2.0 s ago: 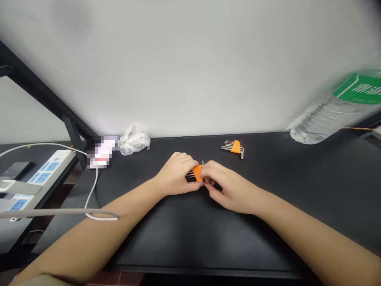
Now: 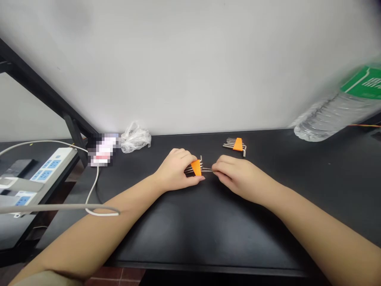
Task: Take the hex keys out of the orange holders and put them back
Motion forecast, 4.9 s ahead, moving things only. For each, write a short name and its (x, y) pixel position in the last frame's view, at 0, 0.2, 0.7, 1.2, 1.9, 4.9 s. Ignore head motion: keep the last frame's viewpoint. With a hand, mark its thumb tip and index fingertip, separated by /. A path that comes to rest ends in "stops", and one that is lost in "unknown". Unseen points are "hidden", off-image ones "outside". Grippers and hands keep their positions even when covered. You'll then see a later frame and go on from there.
thin hex key: hidden hidden hidden (224, 167) (208, 173) hidden
left hand: (204, 180)/(198, 164) (206, 182)/(200, 167) (205, 179)/(199, 164) (203, 179)/(198, 163) (203, 179)/(198, 163) (199, 174)/(195, 161)
right hand: (219, 174)/(214, 176) (215, 175)/(209, 178) (222, 169)/(219, 169) (234, 173)/(235, 175) (222, 178)/(221, 183) (223, 167)/(221, 167)

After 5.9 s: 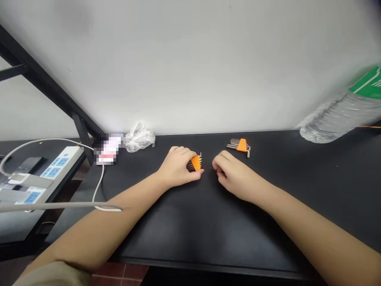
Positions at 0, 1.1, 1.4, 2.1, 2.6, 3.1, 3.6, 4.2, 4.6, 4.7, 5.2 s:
orange hex key holder: (196, 163) (199, 165) (200, 165) (201, 167) (200, 164) (192, 158) (190, 155) (188, 151) stops
orange hex key holder: (242, 145) (242, 145) (242, 145) (242, 145) (242, 145) (242, 145) (220, 164) (210, 170) (211, 173) stops
tiny hex key: (214, 168) (208, 170) (207, 170) (204, 170) hidden hidden hidden hidden hidden hidden hidden
bunch of silver hex keys: (236, 145) (236, 145) (236, 145) (236, 145) (236, 145) (236, 145) (215, 164) (209, 171) (210, 173) (211, 174) (217, 176)
left hand: (202, 172)/(198, 160) (205, 174)/(198, 162) (204, 174)/(199, 164) (206, 176)/(200, 165) (207, 175)/(201, 161) (195, 166)/(195, 156) (203, 173)/(208, 153) (213, 182)/(216, 163) (211, 185)/(215, 167) (211, 186)/(216, 170) (212, 190)/(216, 171)
right hand: (224, 173)/(218, 173) (218, 173)/(212, 179) (218, 172)/(213, 180) (213, 173)/(206, 177) (214, 173)/(214, 177) (246, 144)/(246, 135) (221, 166)/(214, 154) (215, 169)/(210, 161) (218, 171)/(210, 160) (218, 173)/(210, 160) (221, 170)/(218, 171)

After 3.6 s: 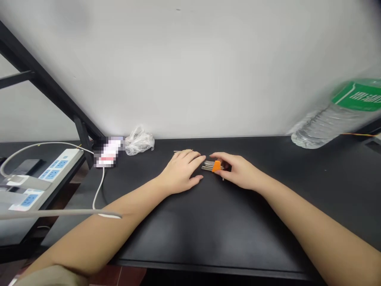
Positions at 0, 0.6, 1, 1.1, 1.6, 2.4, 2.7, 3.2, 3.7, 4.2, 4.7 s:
orange hex key holder: (217, 167) (208, 173) (208, 176) (208, 177) (207, 178) (208, 179) (206, 176) (204, 173) (200, 177) stops
bunch of silver hex keys: (212, 167) (206, 174) (208, 176) (209, 177) (214, 177) (213, 179) (211, 176) (213, 171) (217, 171) (218, 179) (220, 177)
left hand: (201, 175)/(206, 157) (210, 185)/(213, 166) (209, 187)/(213, 170) (209, 189)/(213, 173) (209, 192)/(213, 174) (210, 193)/(213, 179) (208, 187)/(208, 181) (208, 184)/(207, 177) (203, 186)/(199, 180) (201, 188)/(196, 183) (201, 187)/(195, 183)
right hand: (218, 170)/(211, 158) (212, 172)/(208, 165) (215, 174)/(208, 164) (215, 175)/(207, 163) (218, 173)/(215, 174) (219, 186)/(214, 178) (214, 187)/(212, 176) (218, 171)/(218, 170) (224, 167)/(226, 167) (220, 167)/(225, 170) (227, 173)/(225, 170)

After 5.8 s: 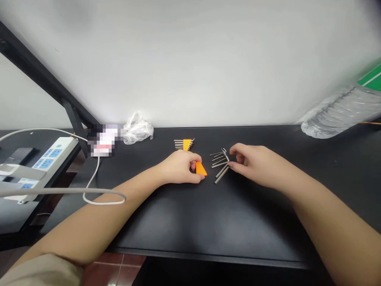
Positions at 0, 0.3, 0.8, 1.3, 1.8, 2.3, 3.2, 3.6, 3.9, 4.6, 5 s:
orange hex key holder: (201, 169) (201, 169) (199, 169) (199, 170) (198, 169) (203, 180) (220, 207) (220, 206) (221, 206) (222, 200) (208, 164)
bunch of silver hex keys: (221, 166) (223, 166) (222, 167) (221, 176) (221, 176) (221, 176) (221, 176) (224, 180) stops
thin hex key: hidden hidden hidden hidden hidden hidden (220, 148) (220, 148) (220, 148) (222, 155) (224, 167)
left hand: (203, 179)/(198, 173) (203, 179)/(198, 173) (201, 179)/(197, 172) (201, 180)/(197, 172) (199, 180)/(195, 173) (205, 194)/(206, 179) (219, 220)/(224, 203) (219, 219)/(227, 201) (219, 219)/(228, 200) (221, 212)/(228, 190) (210, 177)/(208, 156)
right hand: (231, 165)/(231, 159) (227, 159)/(222, 153) (226, 158)/(226, 157) (227, 160)/(231, 161) (231, 159)/(233, 162) (229, 155)/(228, 157) (235, 172)/(234, 174) (234, 182)/(228, 184) (234, 174)/(229, 177) (232, 159)/(232, 162) (237, 167)/(237, 169)

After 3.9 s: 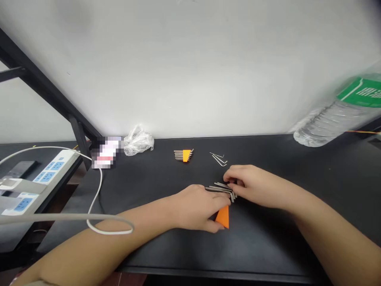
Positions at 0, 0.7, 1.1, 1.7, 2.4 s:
orange hex key holder: (223, 217) (224, 210) (208, 175) stops
thin hex key: (220, 159) (221, 165) (224, 176) stops
left hand: (222, 230)/(230, 210) (223, 223)/(229, 200) (211, 187)/(208, 166) (212, 189)/(210, 169) (212, 187)/(209, 166)
right hand: (234, 184)/(229, 186) (232, 168)/(231, 171) (237, 176)/(237, 178) (238, 188)/(243, 193) (238, 175)/(233, 179)

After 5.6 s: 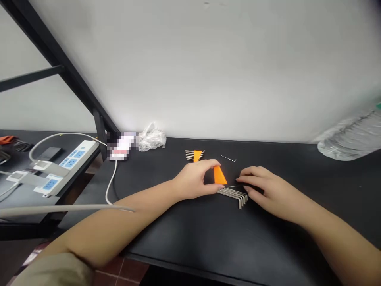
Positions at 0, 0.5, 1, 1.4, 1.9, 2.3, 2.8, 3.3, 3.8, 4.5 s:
orange hex key holder: (220, 176) (221, 174) (222, 176) (222, 175) (222, 175) (221, 175) (218, 172) (205, 162) (208, 167) (215, 174)
bunch of silver hex keys: (235, 194) (236, 195) (236, 186) (237, 187) (237, 187) (237, 187) (234, 182) (226, 175) (230, 175) hidden
tiny hex key: (229, 158) (229, 158) (229, 158) (231, 157) (241, 169) (239, 178) hidden hidden hidden hidden
large hex key: hidden hidden hidden hidden hidden hidden hidden hidden (226, 171) (214, 179)
left hand: (224, 189)/(221, 167) (224, 188)/(222, 166) (223, 188)/(222, 167) (224, 188)/(222, 167) (223, 188)/(222, 168) (224, 188)/(222, 168) (219, 183)/(218, 164) (206, 170)/(209, 153) (208, 177)/(210, 159) (215, 180)/(217, 165)
right hand: (251, 186)/(240, 181) (243, 201)/(239, 198) (241, 184)/(235, 182) (241, 161)/(239, 166) (253, 172)/(250, 173) (249, 179)/(248, 185) (242, 184)/(243, 185) (240, 183)/(237, 186) (242, 173)/(238, 176) (223, 182)/(222, 182)

